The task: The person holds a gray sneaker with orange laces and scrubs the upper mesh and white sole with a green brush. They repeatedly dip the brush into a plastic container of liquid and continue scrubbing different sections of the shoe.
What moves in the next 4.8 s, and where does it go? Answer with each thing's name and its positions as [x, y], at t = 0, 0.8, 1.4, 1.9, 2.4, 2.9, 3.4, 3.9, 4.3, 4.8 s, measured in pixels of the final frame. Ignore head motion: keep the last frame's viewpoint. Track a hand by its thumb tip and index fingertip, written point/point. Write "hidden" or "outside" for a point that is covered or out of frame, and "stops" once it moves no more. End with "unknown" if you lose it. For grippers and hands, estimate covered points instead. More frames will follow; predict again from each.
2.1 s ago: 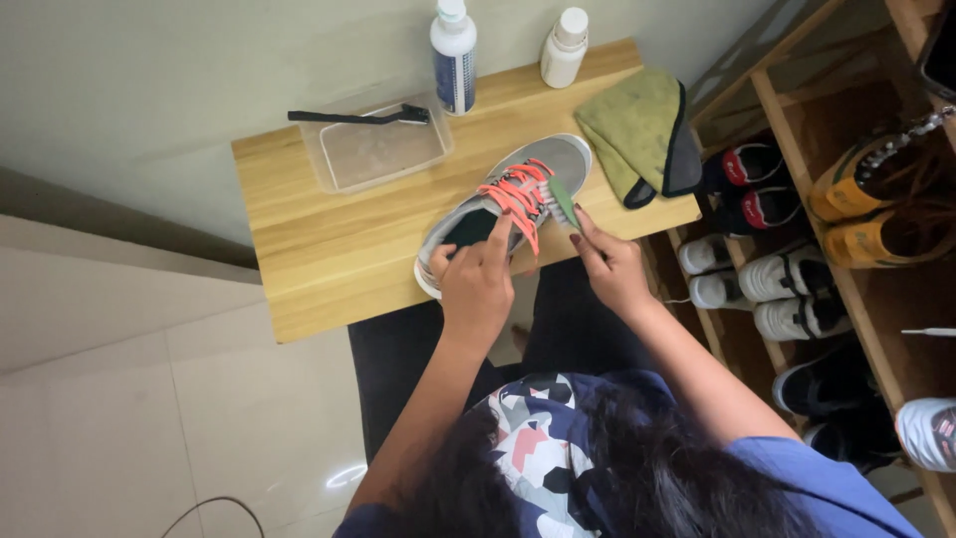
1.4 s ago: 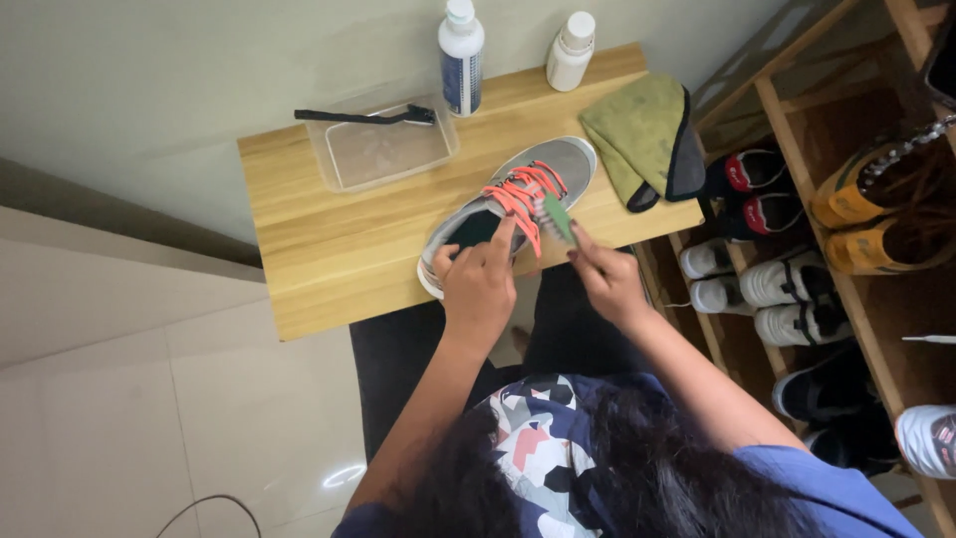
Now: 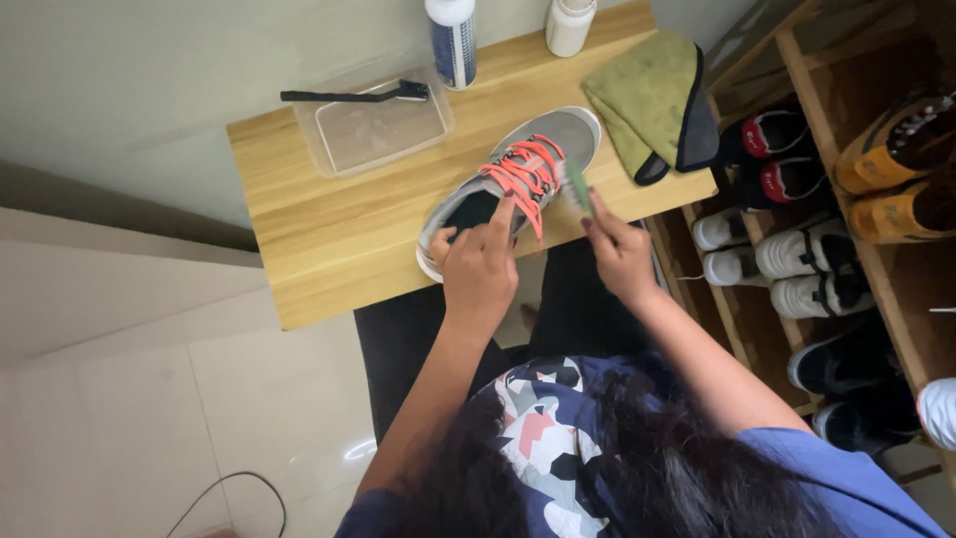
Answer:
green scrub brush: [577, 187] [583, 182] [605, 134] [591, 127] [613, 120] [610, 120] [614, 126] [613, 126] [605, 125] [596, 107]
right hand: [586, 222]/[588, 192] [594, 222]/[596, 194] [619, 179]/[621, 152] [609, 171]/[607, 157] [632, 163]/[626, 133] [622, 151]/[625, 128] [629, 161]/[630, 134] [631, 160]/[624, 132] [629, 165]/[621, 132] [619, 144]/[613, 116]

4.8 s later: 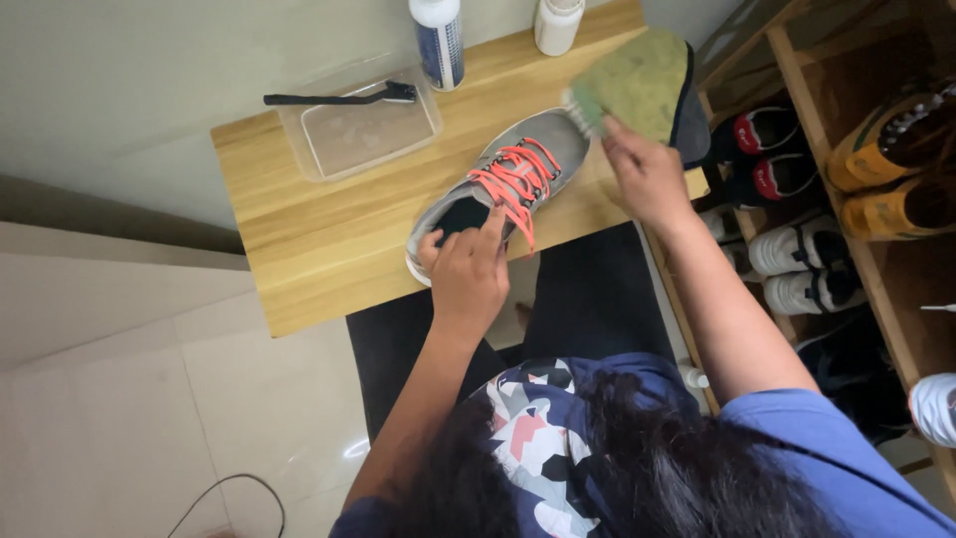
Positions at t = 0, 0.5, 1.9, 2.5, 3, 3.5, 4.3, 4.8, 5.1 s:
green scrub brush: [586, 109] [598, 109] [589, 96] [603, 127] [615, 128] [600, 138] stops
right hand: [608, 147]/[602, 118] [626, 138]/[615, 111] [618, 120]/[610, 100] [625, 165]/[620, 138] [632, 162]/[631, 138] [620, 173]/[613, 144] [624, 169]/[617, 143] [613, 178]/[605, 149] [615, 170]/[605, 150]

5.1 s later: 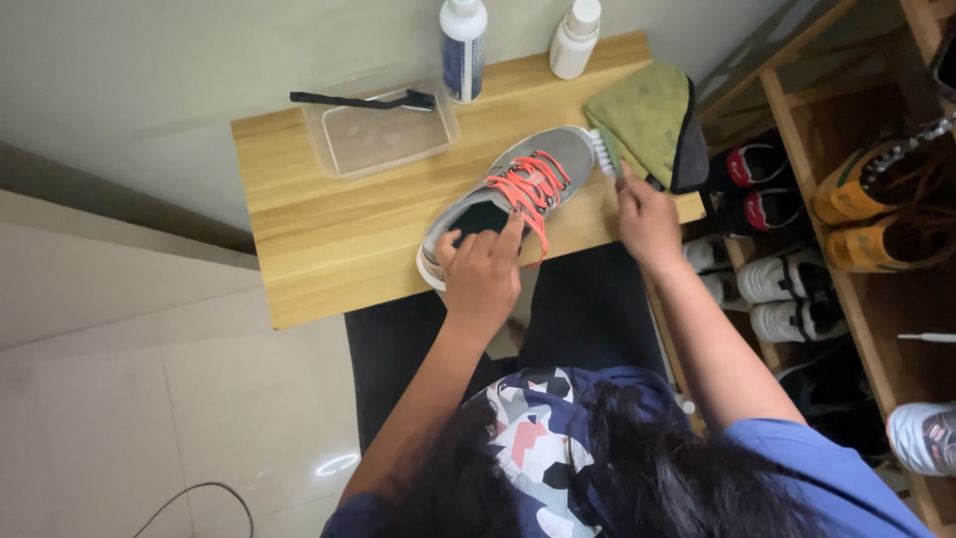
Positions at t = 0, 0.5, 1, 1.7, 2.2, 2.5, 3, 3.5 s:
gray sneaker with orange laces: [508, 199] [508, 199] [522, 190] [502, 181] [557, 188] [587, 195] [565, 185] [554, 177]
green scrub brush: [606, 152] [606, 153] [634, 122] [475, 253] [589, 196] [598, 211] [580, 198] [581, 208]
left hand: [508, 242]/[520, 216] [513, 245]/[522, 213] [486, 214]/[461, 167] [492, 287]/[426, 201] [544, 284]/[478, 205] [551, 292]/[526, 215] [544, 277]/[496, 209] [540, 272]/[475, 210]
right hand: [621, 188]/[612, 169] [624, 192]/[616, 164] [648, 172]/[649, 139] [518, 289]/[518, 288] [622, 241]/[608, 217] [628, 257]/[616, 229] [614, 235]/[606, 234] [630, 247]/[609, 248]

